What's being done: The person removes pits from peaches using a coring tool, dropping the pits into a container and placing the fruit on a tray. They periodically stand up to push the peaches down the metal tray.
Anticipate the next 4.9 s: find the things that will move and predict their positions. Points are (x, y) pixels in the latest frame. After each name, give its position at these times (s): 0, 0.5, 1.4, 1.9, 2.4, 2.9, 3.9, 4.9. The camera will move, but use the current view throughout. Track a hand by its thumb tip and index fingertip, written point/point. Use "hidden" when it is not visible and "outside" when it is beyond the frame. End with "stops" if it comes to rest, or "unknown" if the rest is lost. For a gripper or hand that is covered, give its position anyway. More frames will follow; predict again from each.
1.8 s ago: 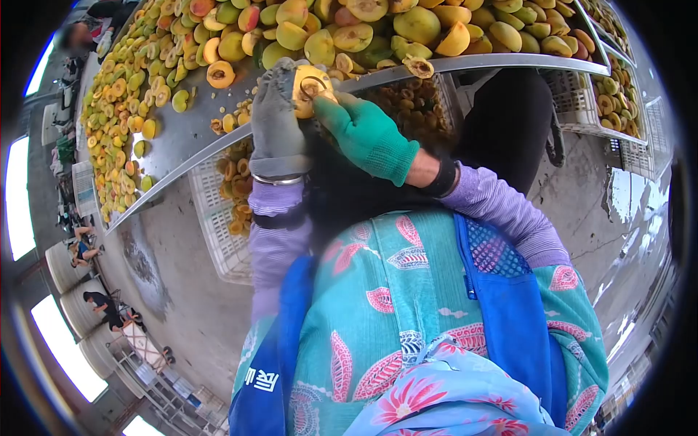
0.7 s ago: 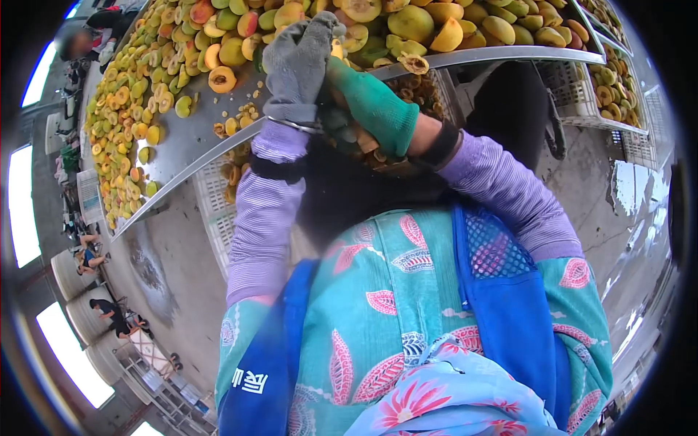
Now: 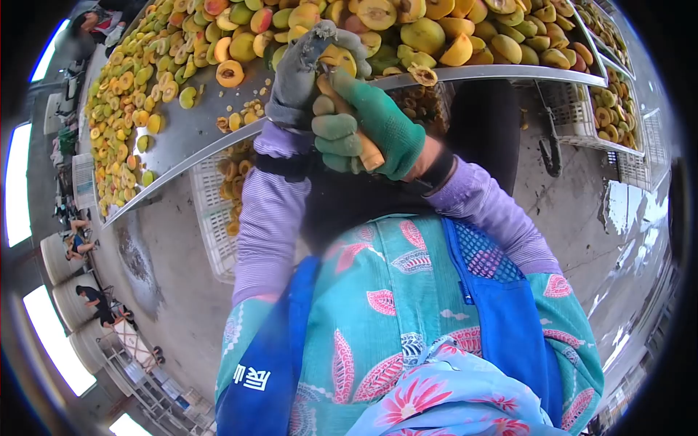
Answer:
wooden-handled coring tool: (349, 122) (370, 148) (318, 95) (341, 149) (348, 145) (357, 123) (373, 128) (322, 106)
yellow peach half: (337, 62) (238, 156) hidden hidden hidden hidden hidden hidden
orange peach half: (229, 73) (229, 73) (303, 83) (317, 85) (330, 67) (349, 69) hidden hidden
yellow-green peach half: (242, 46) (242, 46) (242, 46) (242, 46) (242, 46) (242, 46) (245, 44) (304, 93)
left hand: (326, 32)/(354, 43) (241, 137)/(241, 130) (312, 76)/(300, 64) (294, 56)/(306, 57) (316, 38)/(325, 38) (342, 46)/(354, 52) (280, 65)/(272, 53) (307, 82)/(301, 67)
right hand: (335, 70)/(329, 108) (354, 106)/(356, 143) (310, 94)/(321, 104) (312, 99)/(311, 122) (322, 82)/(317, 121) (340, 77)/(336, 113) (354, 91)/(352, 120) (310, 110)/(318, 109)

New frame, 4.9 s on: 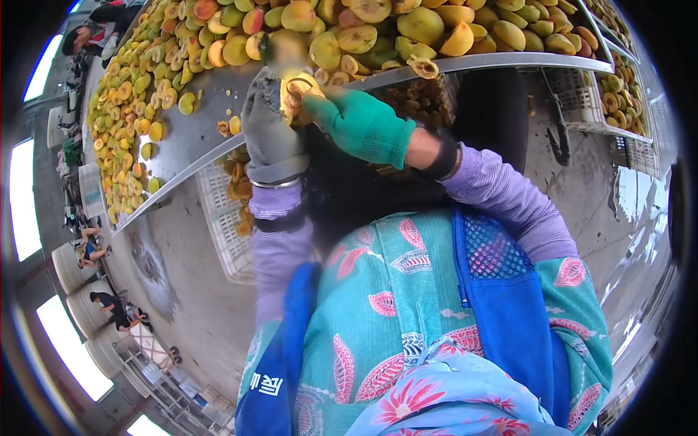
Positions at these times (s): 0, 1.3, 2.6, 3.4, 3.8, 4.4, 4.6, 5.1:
wooden-handled coring tool: (318, 107) (327, 134) (314, 97) (336, 137) (363, 127) (315, 84) (312, 85) (332, 103)
yellow-green peach half: (298, 96) (260, 102) hidden hidden hidden hidden hidden hidden
yellow peach half: (238, 50) (238, 50) (297, 83) (245, 118) hidden hidden hidden hidden
yellow-green peach half: hidden hidden (259, 47) (259, 47) (251, 48) (292, 76) (293, 70) (314, 73)
left hand: (300, 84)/(293, 68) (250, 104)/(262, 98) (264, 65)/(287, 56) (230, 109)/(254, 95) (256, 47)/(243, 42) (285, 57)/(291, 49) (263, 47)/(286, 41) (303, 58)/(299, 49)
right hand: (306, 113)/(315, 110) (302, 94)/(312, 137) (301, 96)/(311, 104) (322, 102)/(326, 143) (342, 88)/(344, 122) (299, 87)/(314, 88) (296, 88)/(316, 91) (315, 106)/(318, 98)

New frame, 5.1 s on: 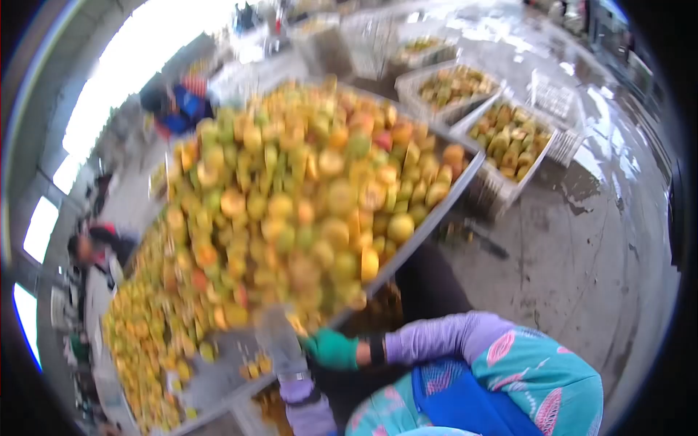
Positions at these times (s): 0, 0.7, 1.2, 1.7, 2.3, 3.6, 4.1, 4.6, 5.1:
wooden-handled coring tool: (311, 347) (324, 360) (302, 376) (338, 338) (326, 321) (289, 357) (299, 352) (311, 351) (332, 374)
yellow-green peach half: (294, 325) (302, 322) (269, 353) hidden hidden hidden hidden hidden hidden
pale yellow peach half: hidden hidden hidden hidden hidden (275, 356) (282, 356) (296, 350) (295, 344)
left hand: (283, 318)/(278, 311) (295, 299)/(305, 304) (258, 349)/(264, 341) (176, 286)/(162, 284) (206, 271)/(199, 265) (270, 355)/(264, 344) (283, 353)/(276, 342) (292, 346)/(285, 335) (274, 336)/(282, 332)
right hand: (302, 352)/(301, 346) (296, 328)/(299, 349) (282, 355)/(303, 377) (311, 320)/(324, 338) (310, 302)/(309, 317) (286, 367)/(296, 357) (293, 361)/(306, 353) (303, 358)/(314, 353) (301, 357)/(314, 370)

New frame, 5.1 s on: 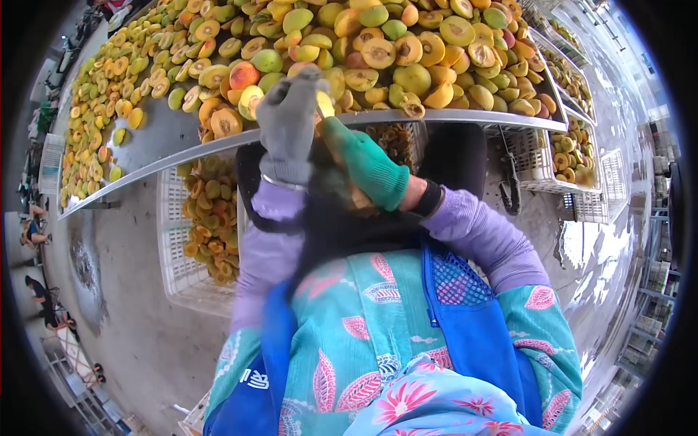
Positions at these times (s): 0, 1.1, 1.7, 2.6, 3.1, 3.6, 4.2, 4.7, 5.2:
wooden-handled coring tool: (345, 169) (332, 176) (304, 116) (326, 155) (340, 156) (361, 143) (365, 161) (316, 117) (322, 123)
pale yellow peach half: (323, 106) (213, 173) hidden hidden hidden hidden hidden hidden hidden
pale yellow peach half: (252, 102) (252, 102) (277, 110) (309, 99) (316, 100) (332, 87) hidden hidden hidden
orange-yellow peach half: (226, 123) (226, 123) (226, 123) (226, 123) (226, 123) (226, 123) (232, 111) (293, 109) (311, 110)
left hand: (307, 78)/(318, 82) (223, 155)/(211, 147) (296, 105)/(289, 90) (299, 75)/(317, 75) (310, 72)/(330, 77) (351, 60)/(360, 76) (242, 116)/(233, 105) (284, 87)/(289, 85) (311, 94)/(307, 81)
right hand: (328, 120)/(321, 152) (317, 137)/(330, 171) (300, 121)/(315, 127) (320, 110)/(302, 134) (330, 102)/(323, 154) (351, 97)/(351, 128) (352, 118)/(346, 147) (308, 121)/(315, 130) (321, 116)/(312, 144)

